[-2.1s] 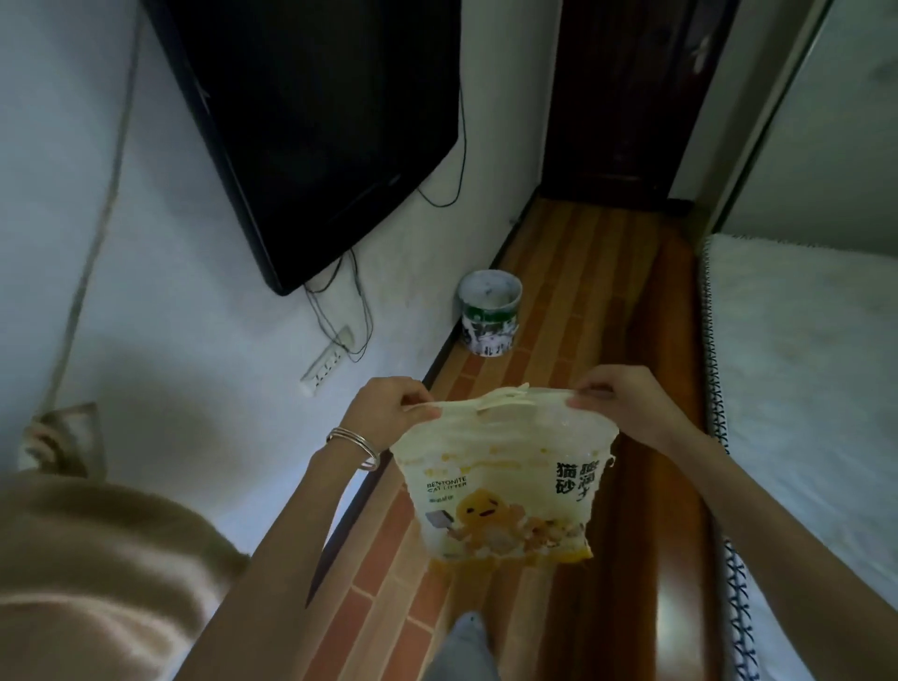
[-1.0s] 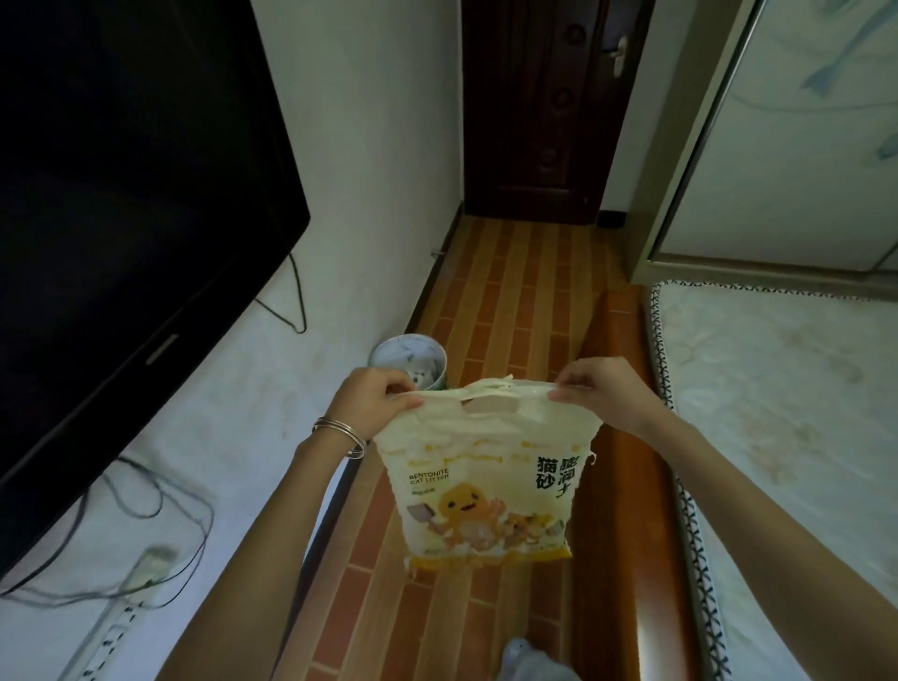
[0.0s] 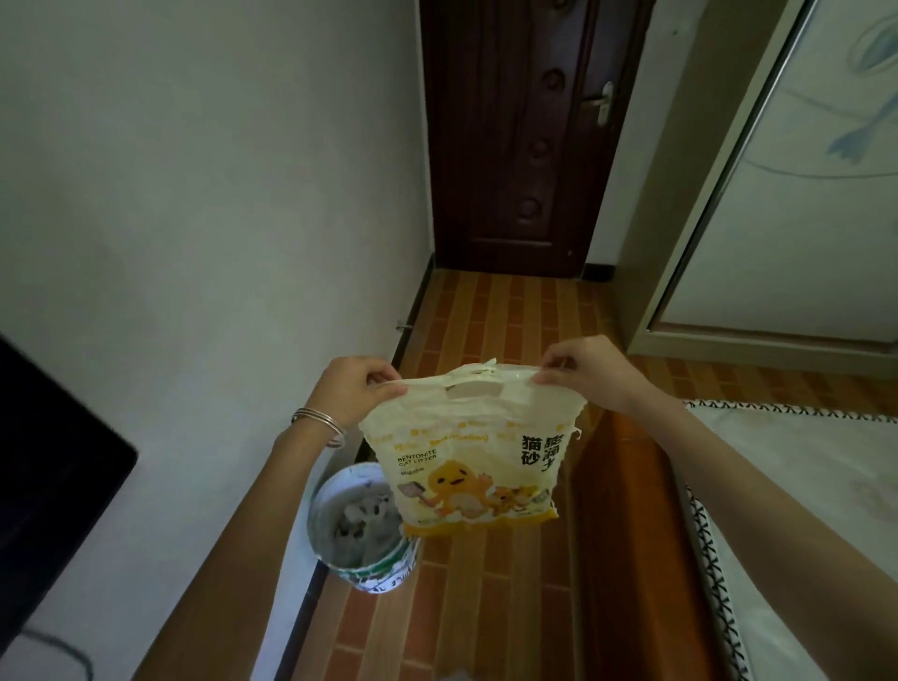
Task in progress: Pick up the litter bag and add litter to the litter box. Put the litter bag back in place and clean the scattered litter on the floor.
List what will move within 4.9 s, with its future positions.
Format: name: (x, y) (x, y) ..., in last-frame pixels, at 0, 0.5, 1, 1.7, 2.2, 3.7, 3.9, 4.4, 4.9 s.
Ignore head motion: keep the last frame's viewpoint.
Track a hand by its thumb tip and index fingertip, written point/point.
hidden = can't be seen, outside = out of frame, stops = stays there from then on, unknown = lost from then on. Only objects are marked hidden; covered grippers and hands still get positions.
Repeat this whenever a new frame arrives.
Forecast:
pale yellow cat litter bag: (474, 451) (486, 369) (498, 299) (464, 254) (452, 236) (437, 316) (429, 320) stops
left hand: (405, 388)/(402, 388) (442, 295)/(444, 292) (462, 237)/(466, 232) (436, 192)/(437, 190) (430, 178)/(429, 180) (429, 288)/(427, 290) (418, 293)/(416, 294) (414, 247)/(400, 246) (423, 160)/(406, 165)
right hand: (534, 377)/(539, 378) (536, 282)/(539, 282) (533, 212)/(535, 213) (488, 177)/(490, 177) (472, 161)/(473, 161) (438, 264)/(438, 264) (428, 267)/(426, 268) (426, 224)/(414, 218) (432, 148)/(418, 142)

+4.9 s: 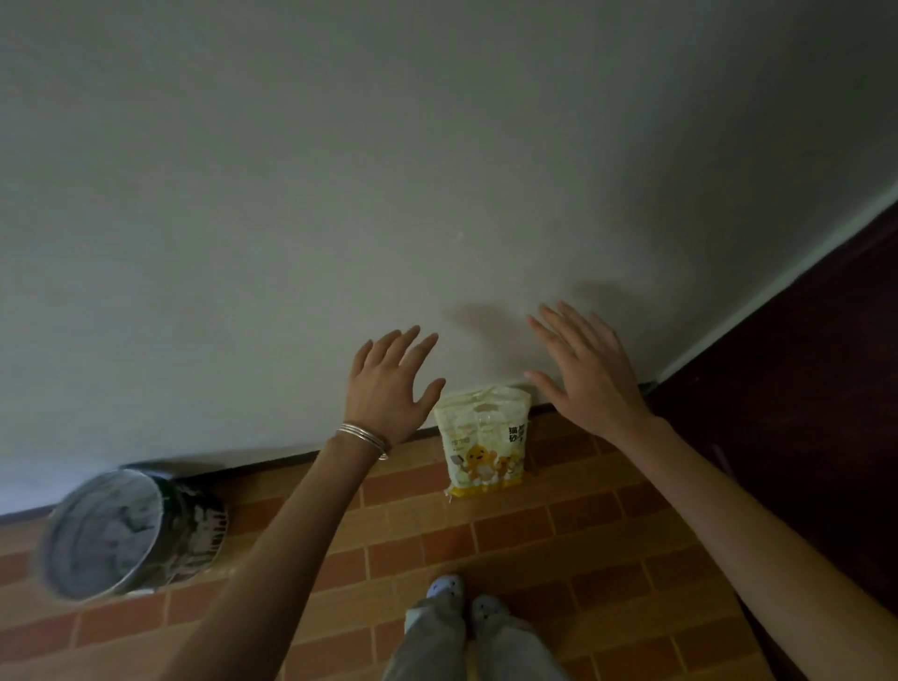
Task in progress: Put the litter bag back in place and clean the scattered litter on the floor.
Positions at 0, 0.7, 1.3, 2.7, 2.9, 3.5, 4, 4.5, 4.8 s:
left hand: (439, 376)/(429, 338) (299, 556)/(269, 505) outside outside outside outside outside unknown
right hand: (527, 366)/(532, 315) (395, 477)/(370, 428) outside outside outside outside outside outside unknown

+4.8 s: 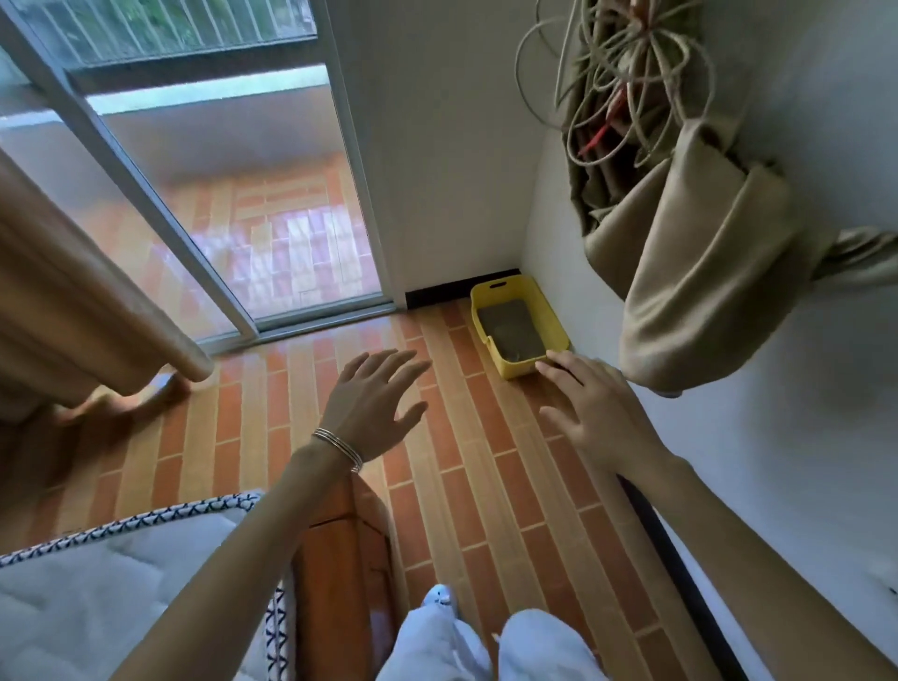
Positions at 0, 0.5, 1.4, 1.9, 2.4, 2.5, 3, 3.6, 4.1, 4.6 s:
left hand: (426, 403)/(423, 369) (414, 305)/(417, 285) (427, 193)/(441, 179) (416, 173)/(435, 175) (455, 243)/(477, 239) (462, 263)/(481, 259) (480, 334)/(495, 334) (472, 356)/(487, 356) (469, 368)/(484, 369) (474, 371)/(487, 369)
right hand: (544, 411)/(542, 367) (511, 310)/(513, 278) (494, 214)/(509, 196) (462, 232)/(486, 219) (474, 274)/(497, 265) (480, 287)/(503, 279) (493, 358)/(511, 355) (477, 387)/(492, 382) (481, 396)/(496, 391) (491, 396)/(504, 391)

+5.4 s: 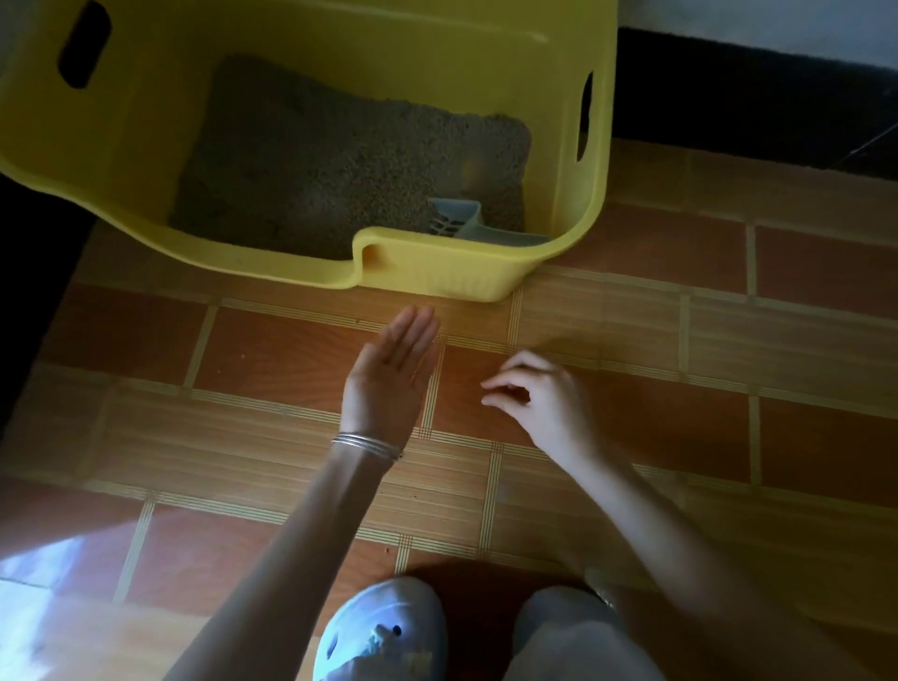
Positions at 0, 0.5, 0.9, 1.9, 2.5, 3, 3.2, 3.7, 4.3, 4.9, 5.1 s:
left hand: (392, 332)/(422, 310) (393, 342)/(425, 322) (431, 345)/(460, 321) (429, 355)/(459, 333) (412, 347)/(440, 325) (438, 351)/(468, 332) (448, 344)/(478, 321) (451, 339)/(480, 318) (479, 337)/(510, 319) (487, 330)/(519, 313) (490, 331)/(523, 314)
right hand: (480, 400)/(484, 387) (484, 390)/(493, 393) (492, 344)/(489, 334) (470, 357)/(478, 365) (485, 369)/(492, 359) (476, 352)/(485, 362) (503, 334)/(502, 331) (517, 329)/(522, 329) (574, 330)/(576, 318) (566, 327)/(570, 325) (568, 328)/(572, 333)

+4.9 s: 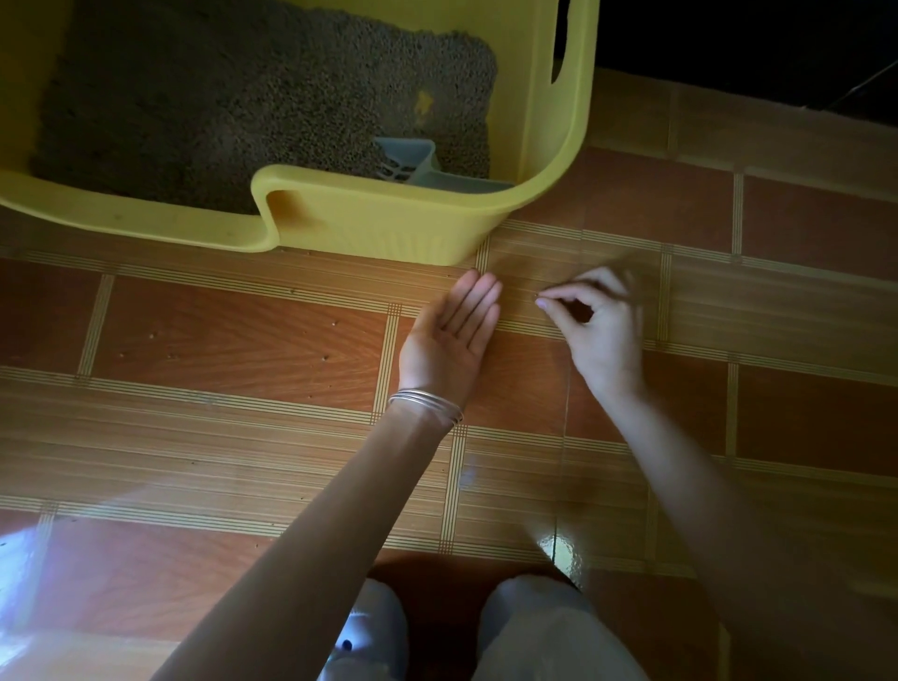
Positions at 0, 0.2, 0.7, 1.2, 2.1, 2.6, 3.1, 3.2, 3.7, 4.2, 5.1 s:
left hand: (448, 298)/(484, 279) (452, 299)/(490, 280) (470, 292)/(506, 272) (464, 291)/(498, 268) (465, 293)/(502, 273) (477, 297)/(515, 278) (464, 293)/(501, 271) (466, 294)/(502, 274) (470, 297)/(506, 278) (496, 309)/(536, 291) (449, 291)/(484, 270)
right hand: (538, 293)/(543, 291) (540, 295)/(545, 301) (573, 302)/(577, 285) (556, 294)/(557, 284) (542, 289)/(546, 289) (517, 300)/(515, 292) (573, 308)/(579, 301) (572, 308)/(579, 302) (568, 303)/(578, 297) (536, 306)/(534, 303) (551, 308)/(560, 290)

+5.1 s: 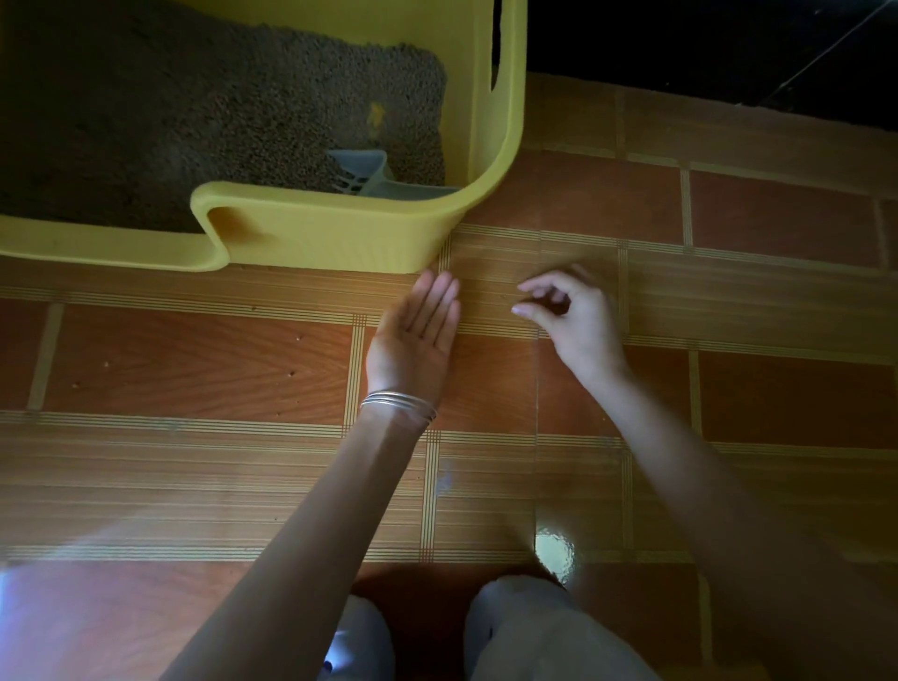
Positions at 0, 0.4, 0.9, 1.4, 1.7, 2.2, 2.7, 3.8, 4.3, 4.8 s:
right hand: (515, 308)/(522, 290) (535, 298)/(541, 282) (500, 278)/(492, 260) (524, 316)/(528, 287) (507, 309)/(516, 303) (504, 302)/(502, 278) (500, 307)/(504, 291) (492, 301)/(499, 295) (517, 322)/(517, 296) (494, 312)/(498, 285)

